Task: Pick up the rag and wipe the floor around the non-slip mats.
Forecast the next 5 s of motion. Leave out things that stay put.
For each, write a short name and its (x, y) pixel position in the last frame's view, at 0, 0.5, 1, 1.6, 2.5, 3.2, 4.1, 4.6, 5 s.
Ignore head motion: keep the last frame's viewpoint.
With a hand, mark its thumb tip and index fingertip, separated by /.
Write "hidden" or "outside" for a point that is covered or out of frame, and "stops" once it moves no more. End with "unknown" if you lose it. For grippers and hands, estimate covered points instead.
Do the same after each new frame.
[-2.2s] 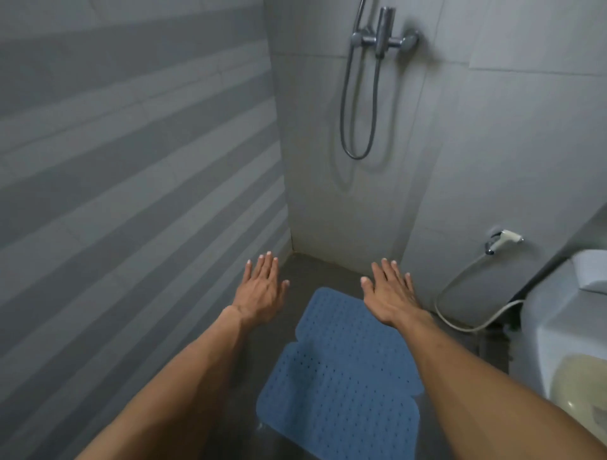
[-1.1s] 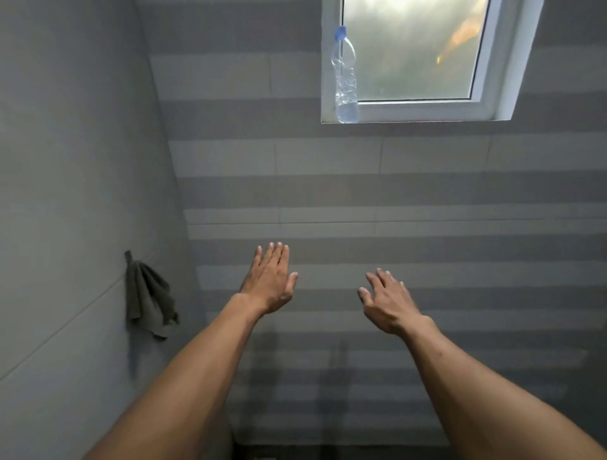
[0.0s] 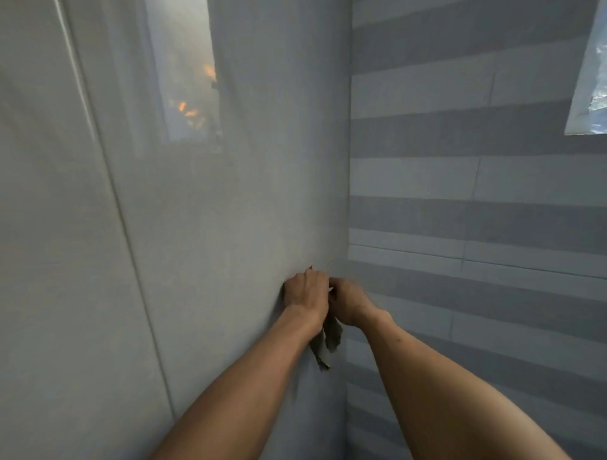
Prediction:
small grey-brown rag: (327, 332) (371, 284) (500, 332) outside outside outside outside outside outside
left hand: (314, 281)/(313, 277) (355, 247)/(344, 242) (486, 291)/(480, 296) outside outside outside outside outside outside
right hand: (326, 292)/(321, 287) (379, 256)/(379, 253) (527, 322)/(536, 326) outside outside outside outside outside outside

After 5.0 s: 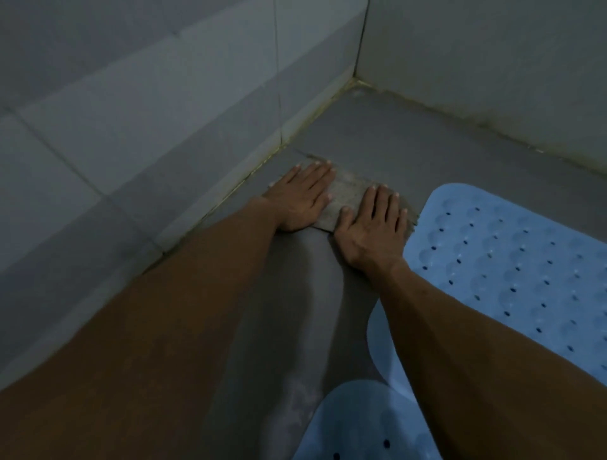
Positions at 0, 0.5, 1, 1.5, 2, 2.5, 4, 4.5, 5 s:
small grey-brown rag: (342, 197) (347, 187) (355, 147) (448, 148) (580, 201) outside outside outside outside
left hand: (329, 195)/(332, 168) (329, 181)/(336, 157) (340, 142)/(343, 122) (442, 140)/(428, 124) (564, 202)/(537, 184) outside outside outside outside
right hand: (349, 209)/(377, 189) (350, 196)/(376, 178) (358, 158)/(381, 140) (462, 153)/(473, 136) (606, 209)/outside outside outside outside outside

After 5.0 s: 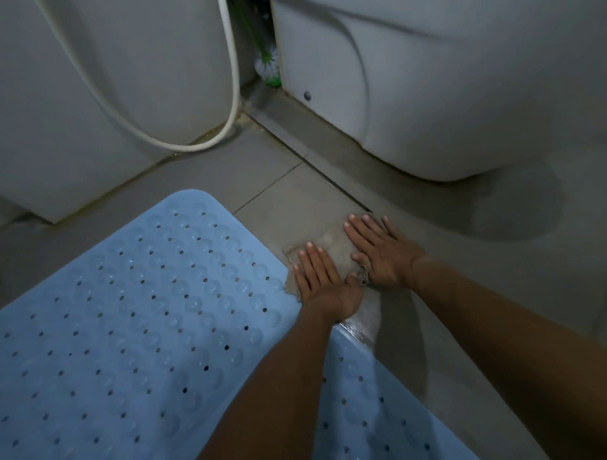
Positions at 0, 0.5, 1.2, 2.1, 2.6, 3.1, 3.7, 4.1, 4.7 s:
small grey-brown rag: (338, 255) (337, 255) (452, 347) outside outside outside outside outside hidden
left hand: (351, 268)/(317, 246) (350, 270)/(317, 247) (466, 363)/(423, 327) outside outside outside outside outside unknown
right hand: (357, 251)/(347, 220) (355, 252)/(348, 222) (494, 372)/(468, 312) outside outside outside outside outside unknown

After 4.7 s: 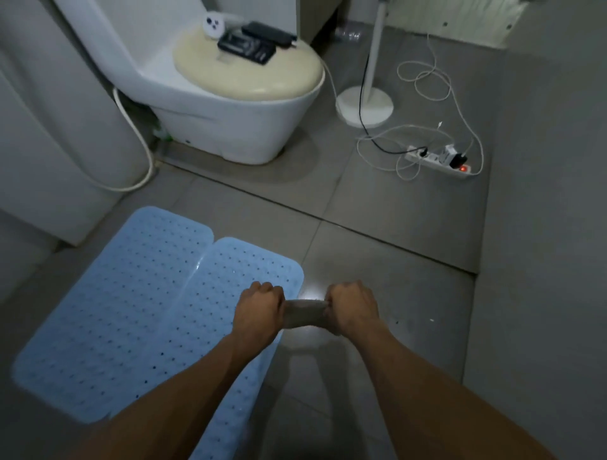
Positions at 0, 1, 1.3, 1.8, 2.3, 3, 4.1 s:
small grey-brown rag: (305, 314) outside outside hidden hidden hidden hidden
left hand: (283, 297)/(280, 299) outside outside unknown
right hand: (329, 309)/(331, 300) outside outside unknown

